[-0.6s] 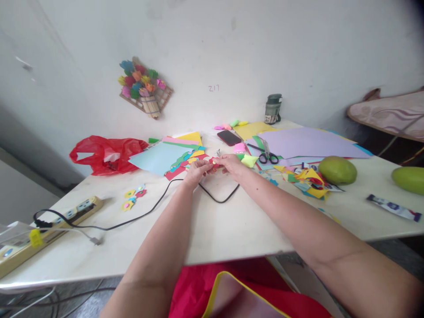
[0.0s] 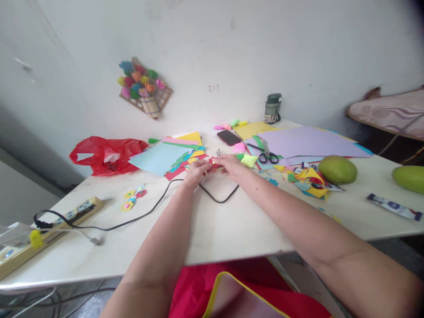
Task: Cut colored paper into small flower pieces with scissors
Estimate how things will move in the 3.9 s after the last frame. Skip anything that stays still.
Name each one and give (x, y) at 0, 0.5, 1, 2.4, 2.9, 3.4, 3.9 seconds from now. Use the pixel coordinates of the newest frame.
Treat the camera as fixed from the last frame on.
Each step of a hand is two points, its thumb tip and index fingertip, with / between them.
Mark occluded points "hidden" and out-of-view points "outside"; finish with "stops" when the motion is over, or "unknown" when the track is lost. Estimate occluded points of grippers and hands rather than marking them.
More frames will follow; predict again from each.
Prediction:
left hand: (213, 165)/(210, 170) (214, 164)/(211, 169) (213, 165)/(210, 171) (212, 165)/(210, 170) (213, 163)/(209, 169) (209, 164)/(209, 169) (206, 159)/(208, 166)

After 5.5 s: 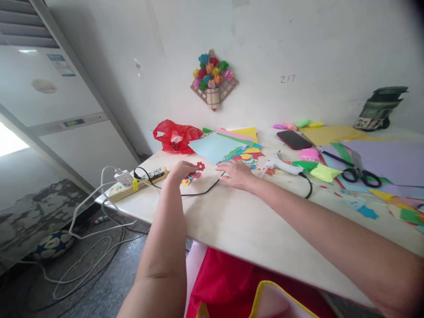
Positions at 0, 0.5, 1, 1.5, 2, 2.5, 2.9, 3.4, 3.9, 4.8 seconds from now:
left hand: (200, 170)/(198, 172) (196, 176)/(192, 175) (194, 166)/(192, 167) (219, 148)/(217, 150) (263, 149)/(261, 151) (268, 150)/(267, 156) (272, 155)/(270, 158) (250, 141)/(247, 154) (275, 161)/(269, 169) (247, 150)/(249, 156)
right hand: (220, 178)/(215, 171) (206, 182)/(201, 175) (201, 182)/(200, 178) (215, 165)/(215, 165) (272, 153)/(268, 154) (288, 151)/(284, 153) (274, 160)/(269, 156) (279, 156)/(275, 156) (282, 157)/(277, 157) (283, 157)/(280, 157)

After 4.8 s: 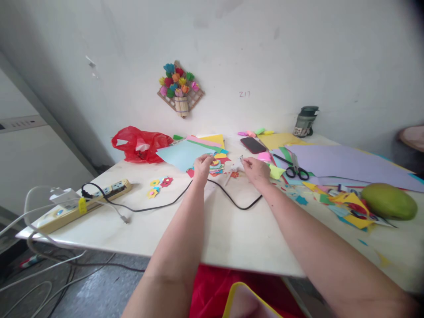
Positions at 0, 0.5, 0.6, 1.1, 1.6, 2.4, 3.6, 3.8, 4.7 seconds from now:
right hand: (244, 162)/(243, 162) (228, 166)/(226, 165) (226, 166)/(223, 165) (224, 164)/(221, 165) (223, 166)/(220, 166) (224, 167)/(222, 169) (216, 164)/(216, 168) (219, 163)/(220, 166) (236, 158)/(232, 153)

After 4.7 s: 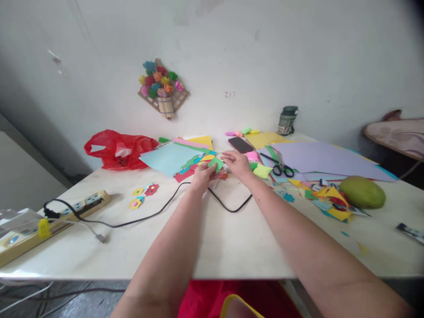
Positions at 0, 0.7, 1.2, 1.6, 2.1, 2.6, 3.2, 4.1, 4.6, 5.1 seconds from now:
black-handled scissors: (282, 166) (282, 166) (282, 166) (282, 162) (280, 155) (236, 156) (233, 168) (248, 157) (257, 159) (266, 162)
right hand: (225, 159)/(220, 154) (270, 160)/(272, 157) (275, 166)/(275, 162) (281, 167)/(286, 163) (277, 160)/(280, 154) (230, 159)/(233, 163) (224, 170)/(230, 174) (234, 157)/(237, 160) unknown

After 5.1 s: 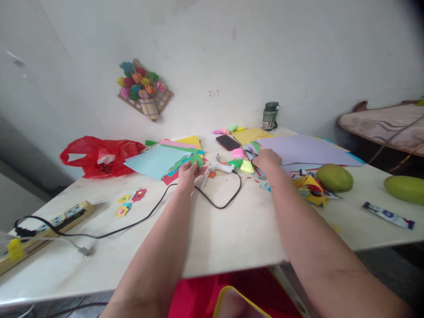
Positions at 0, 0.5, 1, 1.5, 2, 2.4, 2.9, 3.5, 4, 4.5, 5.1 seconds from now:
green paper flower: (196, 160) (198, 159) (198, 160) (200, 161) (204, 164) (204, 165) (206, 164) stops
small orange paper flower: (212, 174) (212, 174) (211, 167) (210, 160) (205, 161) (204, 164) (206, 163) (207, 165) stops
black-handled scissors: (248, 158) (257, 160) stops
left hand: (200, 159)/(198, 162) (201, 159)/(199, 162) (201, 160)/(199, 163) (202, 161)/(201, 163) (205, 164)/(204, 165) (208, 164)/(203, 168) (210, 165)/(207, 168) (212, 167)/(209, 170) (203, 164)/(207, 166) (210, 167)/(206, 170) (209, 166)/(205, 169)

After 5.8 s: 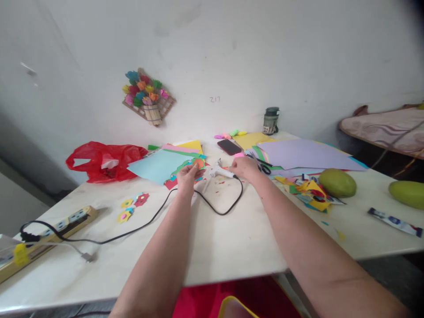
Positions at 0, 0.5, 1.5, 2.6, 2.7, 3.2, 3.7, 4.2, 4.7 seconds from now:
green paper flower: (199, 163) (195, 163) (217, 175) (212, 179) (211, 179) (202, 188) (186, 172) stops
small orange paper flower: (199, 163) (196, 163) (218, 175) (212, 178) (211, 178) (202, 186) (187, 172) stops
white hot glue gun: (222, 171) (221, 165) (225, 160) (220, 163) stops
black pen: hidden hidden (264, 163) (257, 157) (253, 155) (224, 145) (209, 166) (207, 172) (217, 169)
left hand: (201, 162)/(194, 169) (197, 160)/(192, 168) (219, 173)/(211, 177) (214, 179)/(206, 181) (213, 178)/(205, 181) (204, 186)/(198, 181) (189, 171)/(186, 173) stops
right hand: (228, 168)/(232, 169) (226, 166)/(228, 162) (228, 159)/(229, 157) (259, 160)/(261, 156) unknown

